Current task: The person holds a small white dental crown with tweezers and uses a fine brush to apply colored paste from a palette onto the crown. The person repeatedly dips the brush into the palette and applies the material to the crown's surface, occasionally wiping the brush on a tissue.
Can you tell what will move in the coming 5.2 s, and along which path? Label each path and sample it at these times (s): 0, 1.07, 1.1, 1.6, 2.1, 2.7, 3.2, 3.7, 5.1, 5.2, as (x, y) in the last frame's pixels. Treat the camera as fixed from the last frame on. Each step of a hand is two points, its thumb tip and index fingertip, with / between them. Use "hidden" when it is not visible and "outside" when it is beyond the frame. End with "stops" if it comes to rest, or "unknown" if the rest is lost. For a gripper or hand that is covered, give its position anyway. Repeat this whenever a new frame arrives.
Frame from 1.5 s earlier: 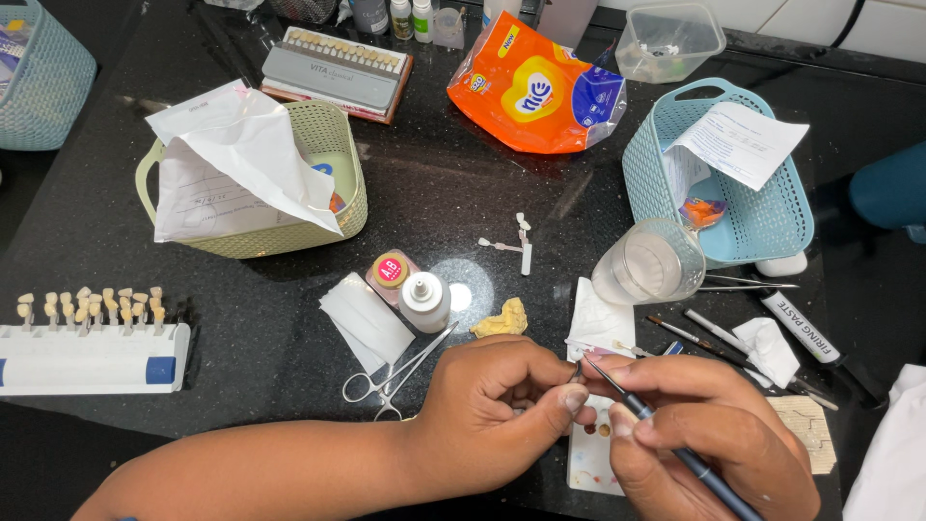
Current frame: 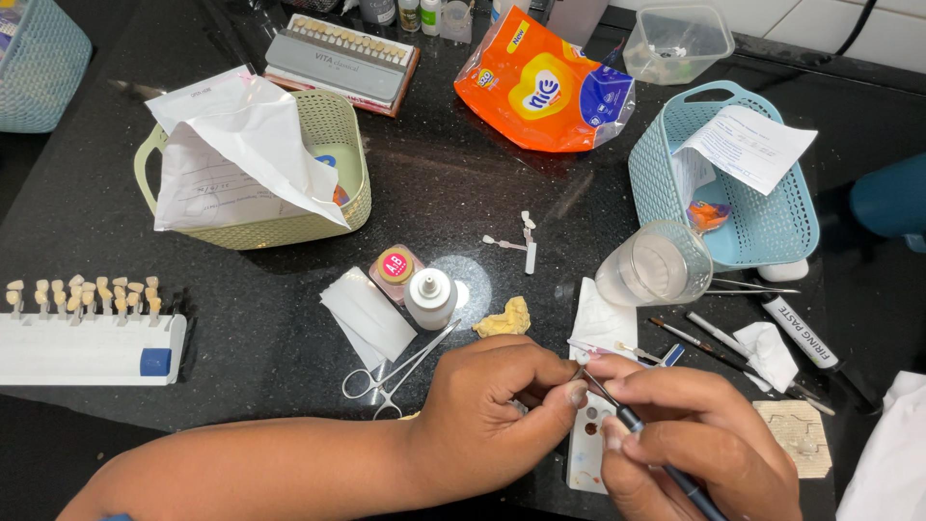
fine brush with dark blue handle: (663, 460) (681, 462) (681, 462) (689, 458) (684, 467) (671, 467) (699, 481) outside outside outside
metal tweezers: (561, 402) (570, 418) (570, 419) (573, 412) (570, 413) (546, 409) (544, 401) stops
small white dental crown: (582, 363) (589, 363) (589, 363) (591, 368) (588, 373) (584, 373) (584, 371) (564, 340) (568, 361) (569, 360)
left hand: (578, 392)/(570, 387) (582, 397)/(588, 392) (582, 398)/(588, 393) (581, 402)/(584, 399) (583, 400)/(585, 404) (577, 402)/(566, 393) (569, 396)/(556, 390) (560, 376)/(559, 370) (549, 384)/(554, 372) (547, 381)/(553, 371)
right hand: (606, 431)/(641, 433) (618, 433)/(642, 429) (618, 433)/(644, 428) (622, 437)/(652, 425) (617, 437)/(646, 432) (613, 437)/(656, 441) (645, 446)/(683, 448) (789, 476)/(819, 481) (754, 452)/(772, 454) (763, 455)/(781, 459)

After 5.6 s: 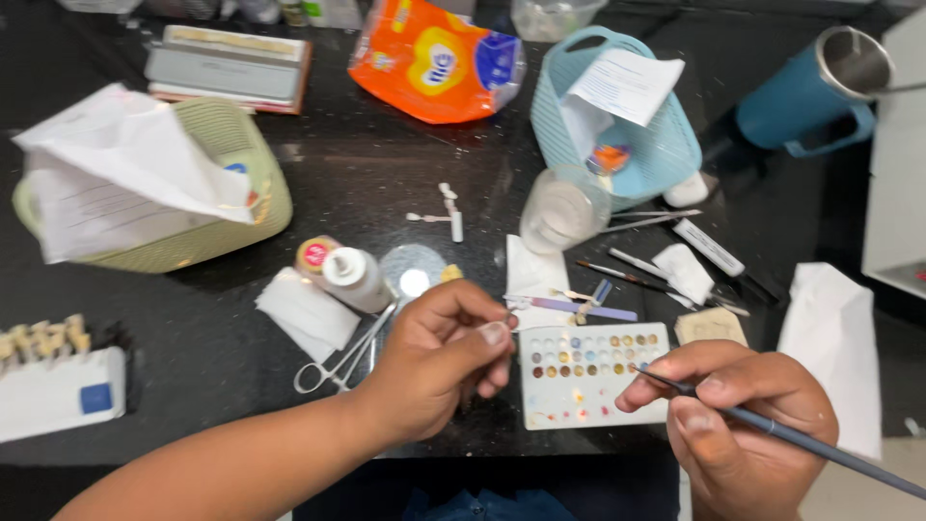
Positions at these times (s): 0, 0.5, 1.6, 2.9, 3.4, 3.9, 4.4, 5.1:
fine brush with dark blue handle: (781, 431) (617, 400) (607, 407) (839, 417) (792, 402) (785, 395) (784, 383) (793, 382)
small white dental crown: (521, 304) (492, 306) (513, 335) (471, 314) (479, 329) (490, 336) (502, 346) (502, 343)
left hand: (493, 333)/(496, 322) (482, 341)/(498, 335) (495, 358)/(506, 351) (476, 342)/(484, 338) (487, 349)/(495, 349) (493, 353)/(498, 353) (501, 361)/(503, 360) (500, 362)/(505, 358)
right hand: (683, 391)/(700, 385) (544, 370)/(576, 355) (545, 391)/(575, 381) (721, 372)/(742, 369) (697, 369)/(708, 365) (689, 367)/(700, 363) (687, 362)/(697, 358) (693, 367)/(704, 361)

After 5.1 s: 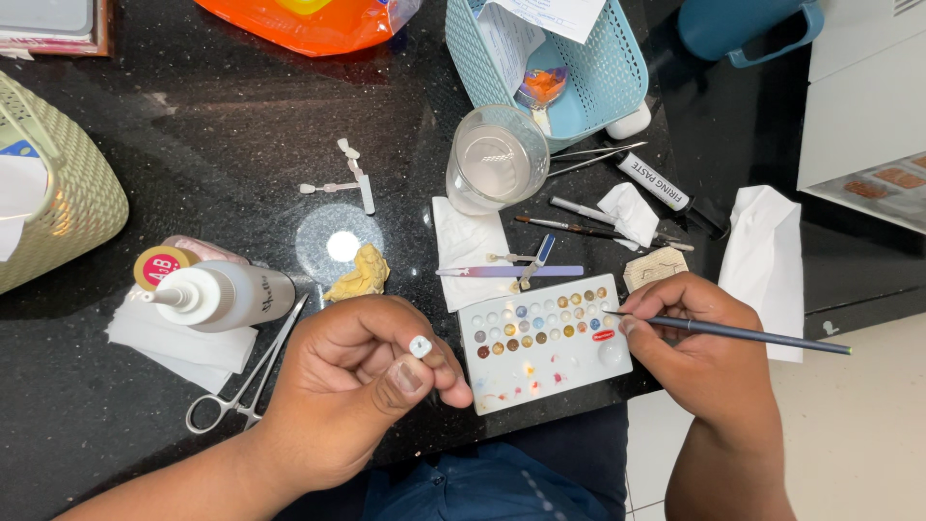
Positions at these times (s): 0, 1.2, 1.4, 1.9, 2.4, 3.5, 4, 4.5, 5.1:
fine brush with dark blue handle: (728, 331) (549, 412) (542, 414) (531, 427) (531, 427) (537, 430) (546, 430) stops
metal tweezers: (409, 376) (431, 411) stops
small white dental crown: (420, 346) (417, 315) (419, 317) (422, 319) (423, 319) (427, 325) stops
right hand: (631, 323)/(642, 317) (468, 387)/(504, 385) (460, 390)/(495, 383) (452, 418)/(476, 398) (453, 422)/(476, 415) (453, 424)/(481, 416) (455, 423)/(493, 416) (458, 421)/(485, 424) (467, 410)/(496, 416)

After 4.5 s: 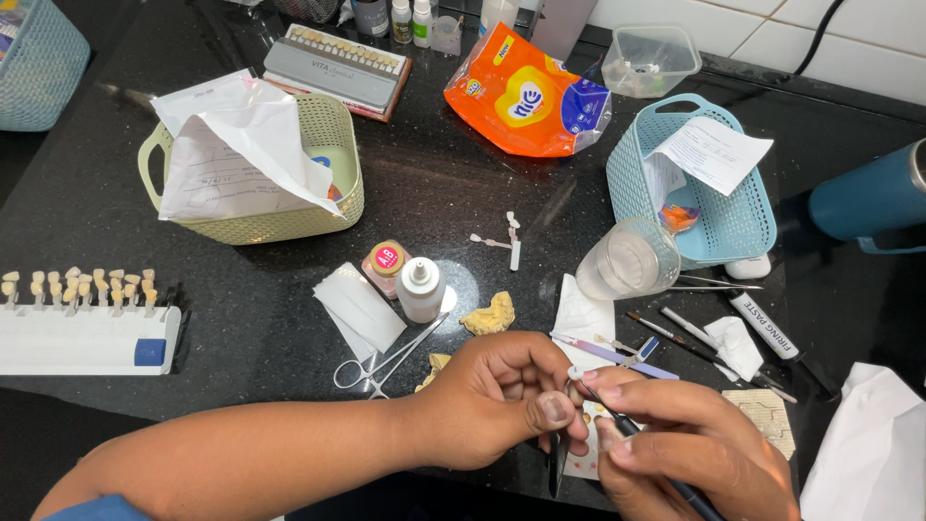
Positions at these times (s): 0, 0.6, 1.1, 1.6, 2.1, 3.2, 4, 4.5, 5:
fine brush with dark blue handle: (664, 465) (667, 463) (672, 455) (671, 446) (672, 446) (665, 445) (657, 450) (644, 442) (643, 436)
small white dental crown: (574, 372) (573, 367) (573, 358) (576, 358) (578, 358) (575, 359) (574, 358) (569, 355) (568, 352)
right hand: (588, 440)/(618, 444) (597, 435)/(625, 443) (595, 432)/(627, 423) (595, 422)/(626, 419) (593, 419)/(624, 417) (590, 415)/(618, 415) (591, 422)/(616, 418) (586, 422)/(607, 418) (584, 412)/(605, 407)

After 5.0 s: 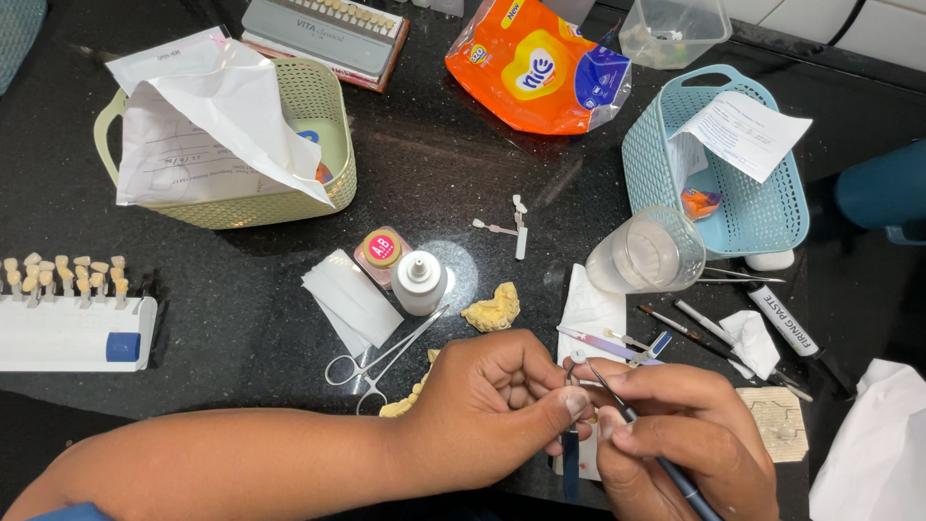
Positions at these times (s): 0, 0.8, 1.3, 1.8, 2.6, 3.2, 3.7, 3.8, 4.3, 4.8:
fine brush with dark blue handle: (661, 457) (648, 456) (693, 468) (680, 461) (683, 465) (680, 466) (711, 464) (696, 457) (679, 461) (755, 464)
metal tweezers: (570, 439) (568, 432) (563, 438) (552, 433) (547, 435) (546, 438) (536, 419) (536, 420) (538, 434) (544, 441)
left hand: (572, 401)/(567, 398) (572, 398)/(565, 395) (571, 392)/(591, 393) (567, 386)/(596, 397) (565, 390)/(594, 400) (566, 394)/(595, 401) (560, 379)/(592, 399) (560, 380)/(593, 400) (561, 388)/(591, 413) (558, 400)/(584, 427)
right hand: (596, 427)/(620, 423) (590, 424)/(613, 424) (635, 440)/(663, 436) (613, 425)/(641, 426) (616, 437)/(646, 437) (611, 442)/(639, 442) (640, 434)/(664, 426) (629, 425)/(656, 422) (605, 424)/(639, 426) (686, 399)/(722, 400)

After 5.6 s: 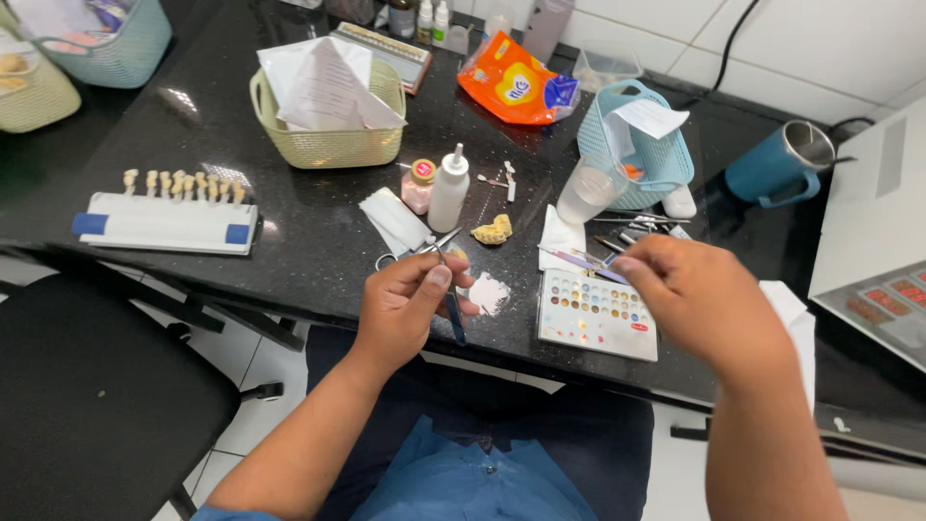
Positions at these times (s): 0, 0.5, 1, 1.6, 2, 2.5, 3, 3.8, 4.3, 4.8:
fine brush with dark blue handle: (694, 282) (654, 268) stops
metal tweezers: (450, 297) (437, 310) (480, 307) (501, 294) (502, 287) (505, 298) (504, 304) (479, 389) (484, 397) (485, 396)
small white dental crown: (431, 240) (425, 255) (473, 250) (498, 256) (501, 257) (502, 266) (500, 275) (477, 346) (481, 352) (482, 353)
bunch of tooth shade tabs: (505, 181) (496, 182) (591, 213) (553, 283) (529, 288) (533, 306) (528, 314) (492, 366) stops
left hand: (446, 272)/(465, 269) (435, 282)/(452, 278) (480, 278)/(493, 277) (507, 275)/(509, 276) (505, 275)/(508, 271) (510, 285)/(510, 279) (510, 292)/(510, 285) (481, 364)/(485, 359) (486, 369)/(488, 362) (486, 372)/(489, 364)
right hand: (620, 263)/(632, 262) (513, 199)/(521, 194) (578, 222)/(595, 214) (550, 286)/(552, 284) (527, 291)/(527, 292) (530, 307)/(534, 308) (526, 317)/(529, 318) (492, 368)/(488, 369) stops

